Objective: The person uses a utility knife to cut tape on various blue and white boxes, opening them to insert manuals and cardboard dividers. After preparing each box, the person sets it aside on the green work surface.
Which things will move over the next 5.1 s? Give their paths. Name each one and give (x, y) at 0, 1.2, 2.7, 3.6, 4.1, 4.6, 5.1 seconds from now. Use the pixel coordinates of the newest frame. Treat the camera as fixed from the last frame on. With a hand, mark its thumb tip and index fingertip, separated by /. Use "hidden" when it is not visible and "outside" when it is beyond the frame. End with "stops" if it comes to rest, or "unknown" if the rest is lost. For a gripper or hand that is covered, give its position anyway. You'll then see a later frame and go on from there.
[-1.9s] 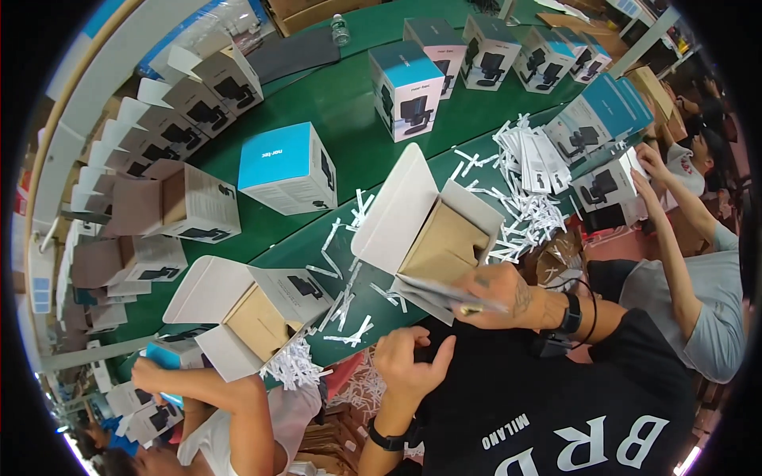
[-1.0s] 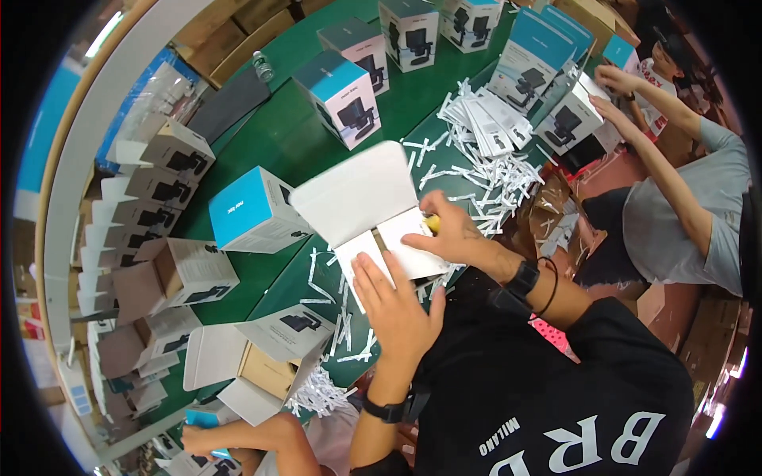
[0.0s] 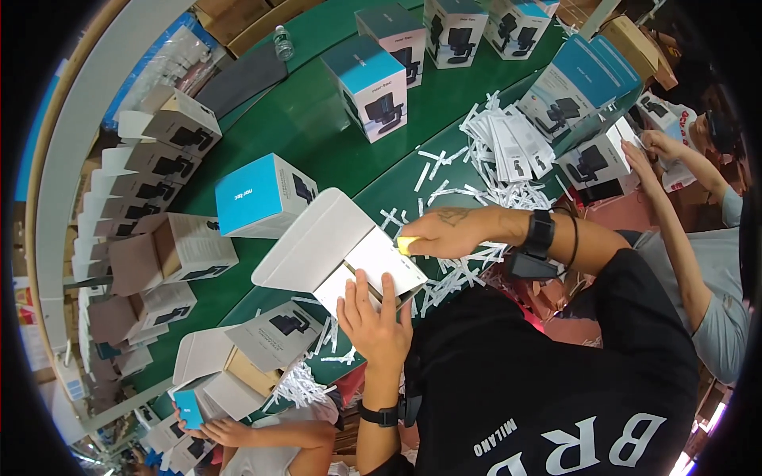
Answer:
yellow utility knife: (408, 245) (347, 300) (447, 288) (425, 293) (426, 308) (449, 345) (408, 296)
blue and white product box: (357, 264) (346, 270) (382, 294) (368, 296) (366, 298) (360, 300) (349, 308)
left hand: (407, 301)/(391, 276) (403, 302)/(400, 301) (396, 319)/(381, 289) (386, 319)/(367, 287) (386, 322)/(367, 291) (383, 323)/(370, 303) (373, 335)/(358, 317)
right hand: (412, 253)/(413, 251) (345, 314)/(355, 295) (441, 300)/(459, 303) (417, 298)/(422, 311) (411, 302)/(410, 317) (440, 375)/(463, 367) (400, 321)/(385, 289)

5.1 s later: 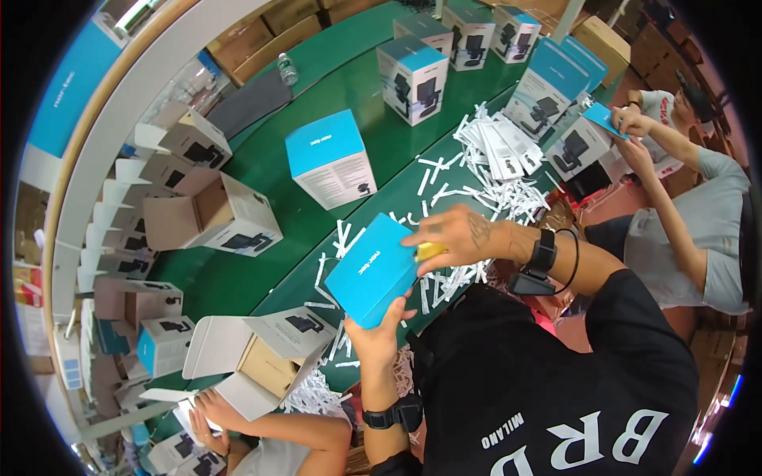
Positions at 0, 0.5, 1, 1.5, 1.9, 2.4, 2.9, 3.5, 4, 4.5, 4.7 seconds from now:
yellow utility knife: (429, 250) (419, 288) (425, 295) (425, 309) (404, 296) (434, 208) (376, 91) (489, 167) (494, 138) (368, 310) (366, 315)
blue and white product box: (374, 271) (363, 273) (364, 274) (363, 277) (352, 263) (336, 243) (302, 120) (319, 101) stops
blue and white product box: (330, 158) (330, 158) (330, 158) (330, 158) (330, 158) (330, 158) (344, 96) (367, 80) stops
blue and white product box: (220, 214) (220, 214) (220, 214) (220, 214) (220, 214) (220, 214) (220, 214) (221, 201) (351, 226) (343, 248) (343, 248)
white paper manual: hidden hidden hidden hidden hidden hidden hidden (493, 140) (452, 139) (339, 317) (333, 313)
left hand: (398, 297)/(382, 285) (372, 316)/(341, 288) (387, 326)/(347, 291) (405, 315)/(376, 272) (377, 305)/(358, 250) (349, 286)/(310, 240) (324, 145)/(280, 142) (225, 228)/(221, 215) (355, 315)/(358, 307) (356, 352)/(356, 345) (349, 354)/(348, 348)
right hand: (424, 278)/(408, 244) (416, 298)/(397, 273) (428, 298)/(401, 276) (425, 299)/(398, 293) (399, 305)/(384, 286) (414, 229)/(407, 198) (373, 113)/(368, 77) (483, 173)/(492, 153) (466, 151)/(468, 148) (357, 316)/(364, 300) (355, 331)/(360, 317)

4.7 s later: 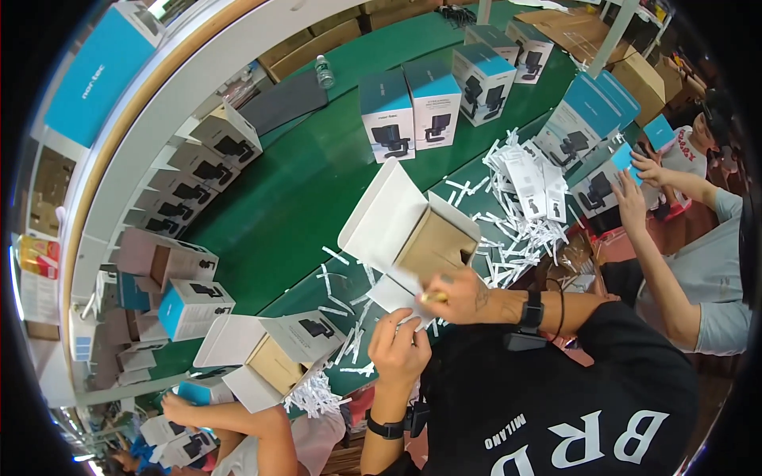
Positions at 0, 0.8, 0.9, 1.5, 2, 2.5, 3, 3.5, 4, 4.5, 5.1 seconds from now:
yellow utility knife: (435, 296) (465, 249) (468, 248) (457, 255) (502, 258) (398, 288) (386, 294) (390, 303) (453, 222) (438, 239) (463, 317)
blue and white product box: (423, 240) (412, 253) (415, 253) (414, 248) (413, 245) (401, 252) (393, 257) (397, 259) (401, 273) (397, 295) (404, 296)
left hand: (416, 328)/(419, 321) (451, 302)/(428, 261) (452, 301)/(429, 260) (454, 300)/(432, 258) (453, 297)/(432, 261) (450, 307)/(445, 304) (451, 315)/(444, 306) (450, 319)/(443, 306) (450, 316)/(443, 311) (448, 322)/(436, 313) (402, 323)/(406, 301)
right hand: (423, 309)/(429, 297) (466, 255)/(463, 241) (472, 254)/(469, 245) (465, 263)/(464, 248) (507, 283)/(511, 274) (405, 287)/(401, 280) (394, 302)/(393, 290) (388, 319)/(385, 302) (436, 251)/(441, 236) (427, 262)/(430, 248) (465, 323)/(466, 333)

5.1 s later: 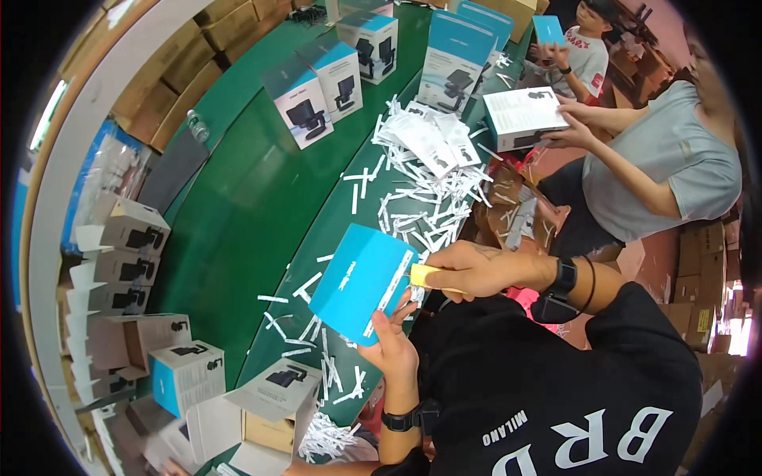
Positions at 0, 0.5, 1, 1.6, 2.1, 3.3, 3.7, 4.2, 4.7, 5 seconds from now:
yellow utility knife: (426, 277) (395, 276) (421, 300) (385, 289) (378, 304) (400, 299) (400, 293) (400, 276) (404, 181) (430, 141)
blue and white product box: (363, 286) (345, 298) (339, 303) (329, 318) (316, 321) (327, 316) (337, 305) (343, 263) (265, 171) (243, 118)
left hand: (374, 311)/(368, 291) (373, 314)/(375, 302) (372, 316)/(366, 302) (371, 338)/(368, 336) (337, 361)/(307, 357) (384, 324)/(361, 298) (382, 336)/(324, 299) (380, 314)/(335, 282) (306, 248)/(259, 205) (256, 154)/(221, 143)
right hand: (430, 282)/(437, 291) (396, 288)/(398, 289) (415, 316)/(433, 314) (390, 308)/(360, 282) (378, 312)/(352, 297) (396, 311)/(367, 295) (395, 310)/(364, 296) (393, 292)/(371, 279) (398, 199)/(386, 185) (424, 149)/(422, 134)

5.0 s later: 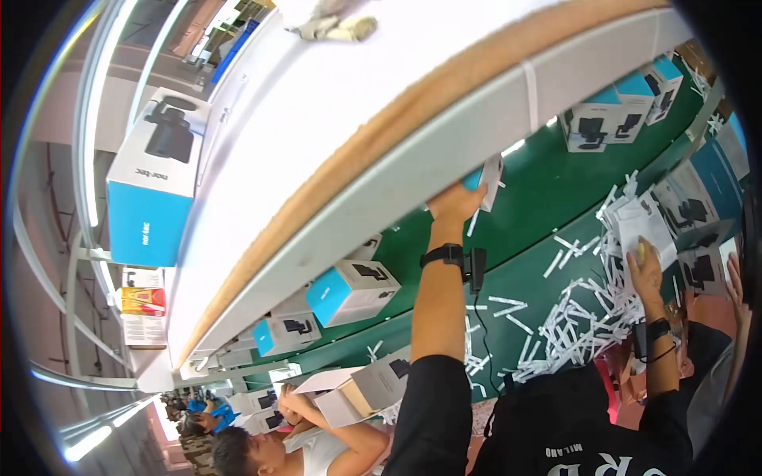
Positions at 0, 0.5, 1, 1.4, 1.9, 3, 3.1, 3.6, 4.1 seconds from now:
yellow utility knife: (641, 252) (647, 265) (652, 298) (626, 369) (515, 400) (614, 348) (590, 321) (515, 356) (516, 350)
blue and white product box: (363, 248) (380, 282) (375, 250) (489, 259) (524, 370) (524, 370) (524, 370) (460, 387) (459, 385)
white paper manual: (643, 230) (638, 241) (639, 260) (601, 314) (505, 356) hidden hidden hidden hidden
left hand: (483, 187)/(449, 154) (385, 191)/(371, 180) (358, 210)/(355, 202) (493, 315)/(499, 305) (505, 428)/(502, 429) (483, 381)/(462, 354) (497, 382)/(475, 351) (500, 401)/(474, 372) (502, 392)/(484, 365)
right hand: (632, 256)/(639, 239) (642, 271)/(650, 264) (643, 307)/(651, 305) (594, 331)/(618, 336) (506, 382)/(519, 391) (584, 343)/(587, 327) (576, 319)/(570, 313) (502, 368)/(510, 346) (520, 359)/(514, 343)

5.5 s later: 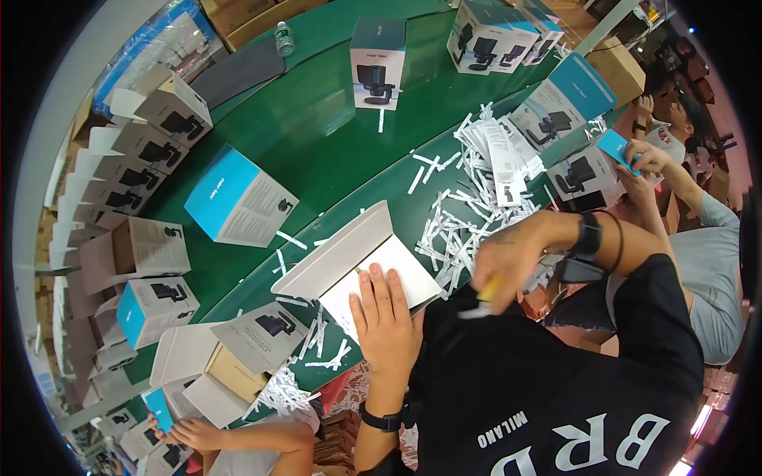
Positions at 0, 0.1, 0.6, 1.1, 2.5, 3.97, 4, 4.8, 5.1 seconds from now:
yellow utility knife: (489, 288) (502, 250) (354, 306) (345, 315) (412, 317) (417, 330) (412, 332) (415, 269) (408, 280)
blue and white product box: (369, 271) (364, 277) (332, 289) (331, 296) (315, 415) (374, 368) (372, 369) (368, 381) (363, 364)
left hand: (418, 305)/(391, 271) (415, 309)/(389, 277) (407, 325)/(401, 312) (404, 324)/(399, 315) (406, 359)/(382, 318) (399, 356)/(396, 337) (398, 355)/(395, 337) (363, 351)/(346, 317) (416, 348)/(379, 320)
right hand: (491, 309)/(499, 285) (503, 290)/(506, 264) (359, 308)/(351, 295) (353, 323)/(350, 307) (394, 324)/(377, 292) (408, 351)/(411, 344) (406, 356)/(411, 344) (404, 320)/(391, 263) (399, 328)/(375, 281)

